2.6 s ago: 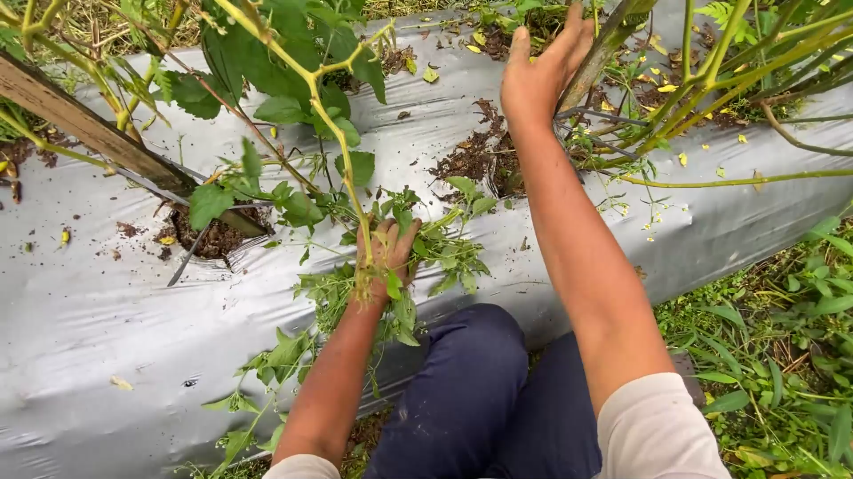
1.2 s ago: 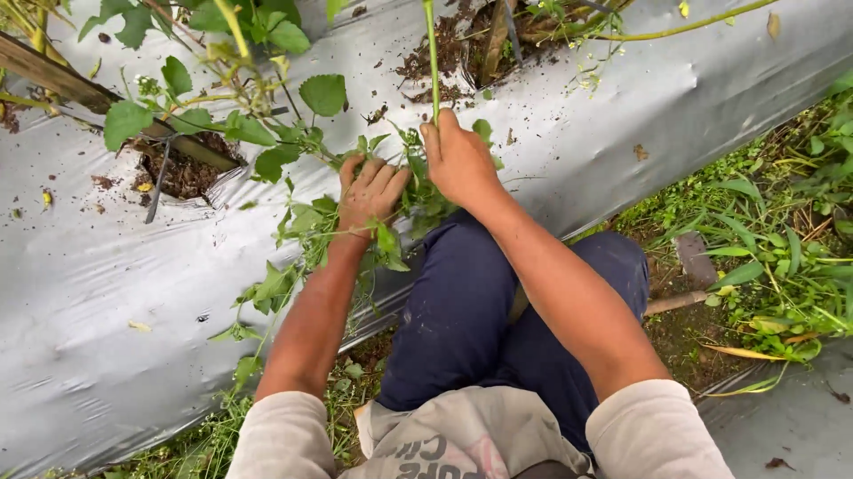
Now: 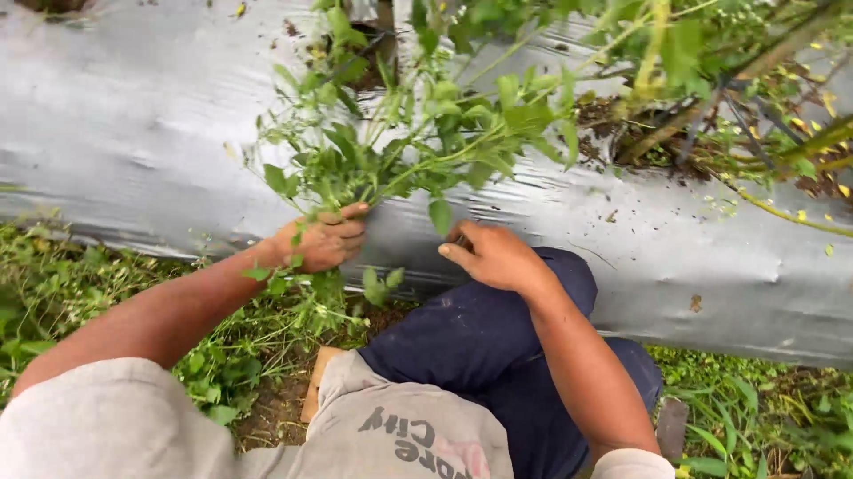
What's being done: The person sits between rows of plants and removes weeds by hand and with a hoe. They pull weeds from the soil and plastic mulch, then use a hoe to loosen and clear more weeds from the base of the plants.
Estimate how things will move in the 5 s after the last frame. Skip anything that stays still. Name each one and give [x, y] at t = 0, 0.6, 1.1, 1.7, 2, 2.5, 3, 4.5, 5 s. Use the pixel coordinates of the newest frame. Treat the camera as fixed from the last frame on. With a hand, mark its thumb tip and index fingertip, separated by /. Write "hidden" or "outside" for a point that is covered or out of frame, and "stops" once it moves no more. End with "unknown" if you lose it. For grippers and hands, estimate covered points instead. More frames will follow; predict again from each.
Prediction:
bunch of leafy green weeds: [386, 153] [178, 286] outside [124, 264] [124, 264] [124, 264] hidden hidden hidden
thin yellow-green branching vine: hidden hidden [482, 126] [482, 126] [482, 126] [441, 123] [521, 116] [687, 116] [687, 116]
left hand: [348, 245]/[353, 244] [230, 387]/[227, 384] [45, 418]/[41, 428] [231, 329]/[215, 295] [412, 166]/[394, 135] [427, 56]/[429, 63] [542, 163]/[517, 115] [592, 257]/[592, 253] [625, 179]/[651, 158]
right hand: [444, 250]/[454, 246] [412, 258]/[420, 247] [424, 270]/[433, 254] [460, 269]/[465, 257] [522, 252]/[520, 240] [529, 263]/[531, 249] [525, 260]/[529, 247] [562, 289]/[574, 272] [563, 285]/[575, 275]

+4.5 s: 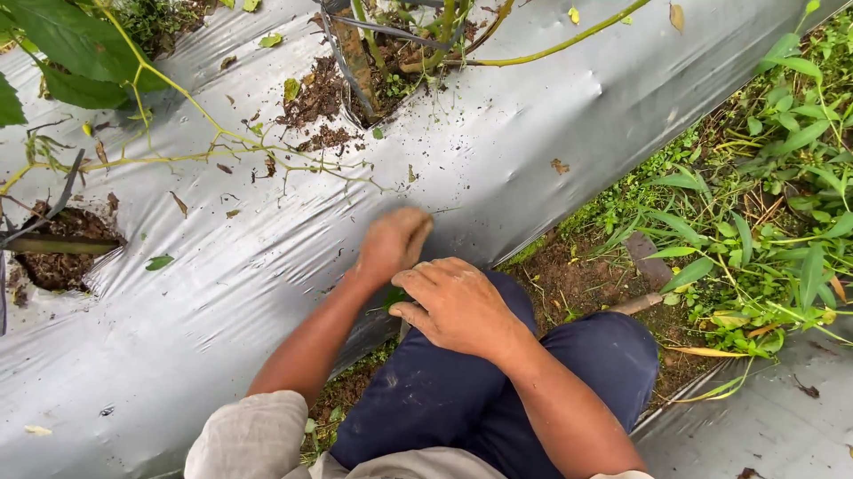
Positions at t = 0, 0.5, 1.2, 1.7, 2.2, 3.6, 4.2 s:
small green weed sprig: hidden hidden [329, 12] [314, 9] [317, 14] [390, 9] [194, 34]
left hand: [429, 224]/[426, 220] [406, 119]/[407, 81] [353, 31]/[357, 12] [320, 15]/[337, 12] [319, 32]/[340, 45] outside/[395, 6] [225, 40]/[233, 56]
right hand: [395, 311]/[397, 281] [393, 306]/[401, 283] [393, 305]/[397, 282] [388, 307]/[392, 281] [393, 302]/[398, 278] [364, 303]/[376, 284] [368, 302]/[378, 286]

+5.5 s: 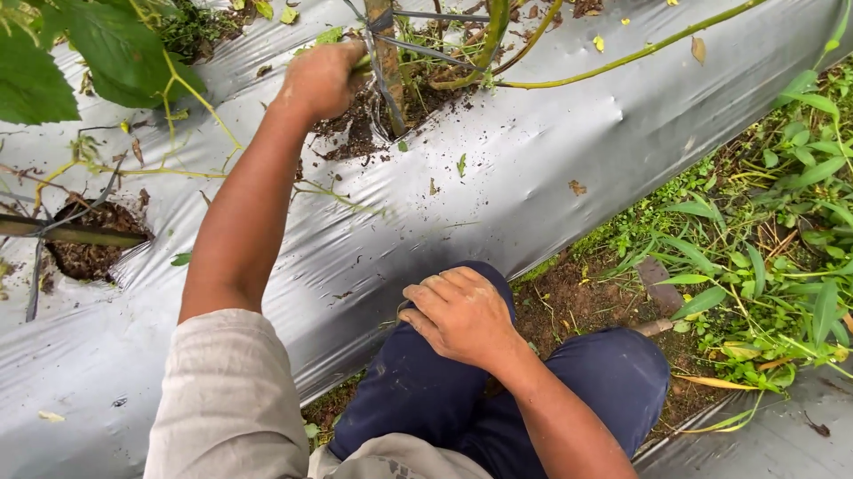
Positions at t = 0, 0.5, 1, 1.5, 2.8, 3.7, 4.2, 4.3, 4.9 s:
thin yellow-green branching vine: [293, 184] [293, 184] [293, 184] [293, 184] [293, 184] [280, 202] [288, 244] [293, 247] [292, 257]
small green weed sprig: [386, 60] [335, 86] [364, 95] [545, 274] hidden hidden hidden hidden hidden
left hand: [351, 78]/[351, 82] [317, 119]/[282, 78] [344, 119]/[351, 115] [506, 265]/[523, 254] [178, 351]/[164, 339] [211, 209]/[204, 216] [196, 227]/[196, 228] stops
right hand: [399, 309]/[410, 294] [402, 318]/[412, 301] [415, 321]/[425, 303] [431, 333]/[435, 311] [338, 343]/[342, 324] [263, 131]/[230, 94] [205, 110]/[208, 101] [218, 99]/[221, 94] [245, 221]/[253, 240]

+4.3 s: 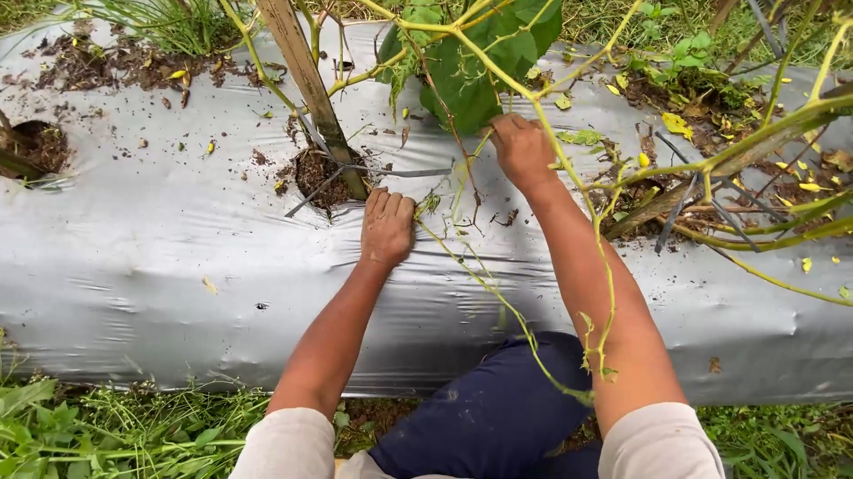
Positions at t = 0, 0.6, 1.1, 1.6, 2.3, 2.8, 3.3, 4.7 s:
thin yellow-green branching vine: [469, 270] [468, 277] [461, 266] [458, 273] [453, 306] [301, 287] [332, 297] [427, 201]
left hand: [410, 211]/[408, 211] [413, 209]/[409, 212] [407, 211]/[397, 211] [409, 224]/[400, 226] [423, 250]/[406, 260] [303, 253]/[340, 258] [335, 250]/[336, 222] [382, 203]/[389, 199]
right hand: [489, 133]/[494, 131] [477, 238]/[465, 252] [464, 250]/[464, 251] [456, 243]/[453, 244] [459, 234]/[453, 239] [427, 242]/[423, 229] [366, 248]/[353, 231] [420, 201]/[410, 208]

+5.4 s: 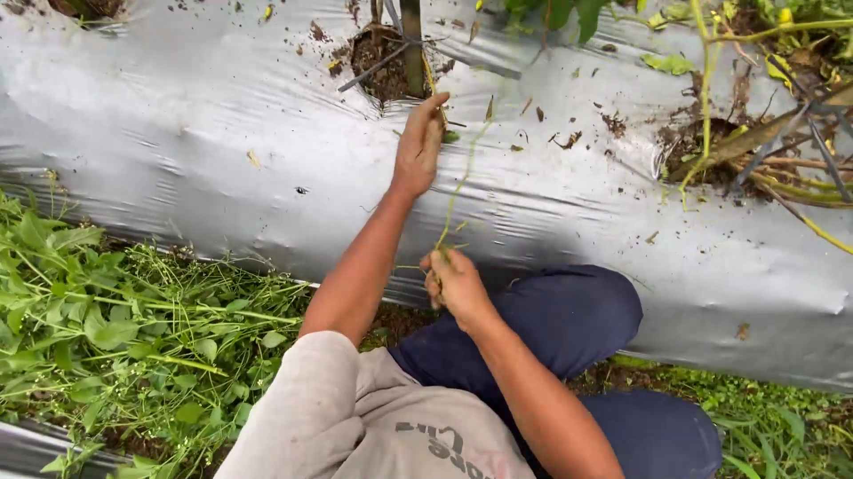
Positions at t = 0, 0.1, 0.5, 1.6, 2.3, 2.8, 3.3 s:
thin yellow-green branching vine: [450, 220] [421, 248] [370, 264] hidden hidden hidden hidden
left hand: [432, 121]/[444, 96] [422, 173]/[442, 152] [338, 311]/[353, 287] [494, 182]/[496, 138] [663, 269]/[668, 248] outside/[747, 476] [693, 416]/[697, 403]
right hand: [437, 251]/[424, 265] [407, 284]/[405, 297] [380, 332]/[392, 321] [380, 354]/[376, 329] [477, 365]/[465, 335] outside outside

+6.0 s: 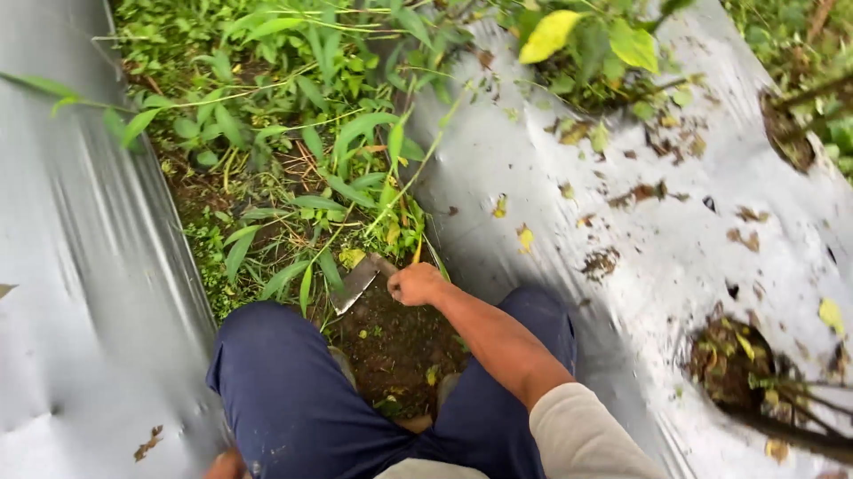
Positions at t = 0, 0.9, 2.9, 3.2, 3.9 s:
small hoe with wooden handle: [373, 273] [414, 277] [693, 202] [715, 185] [714, 176]
leafy weed with yellowing leaves: [586, 47] hidden hidden outside outside
right hand: [392, 292]/[394, 292] [422, 286]/[419, 293] [600, 221]/[633, 217] [619, 197]/[639, 207] [618, 195]/[636, 205]

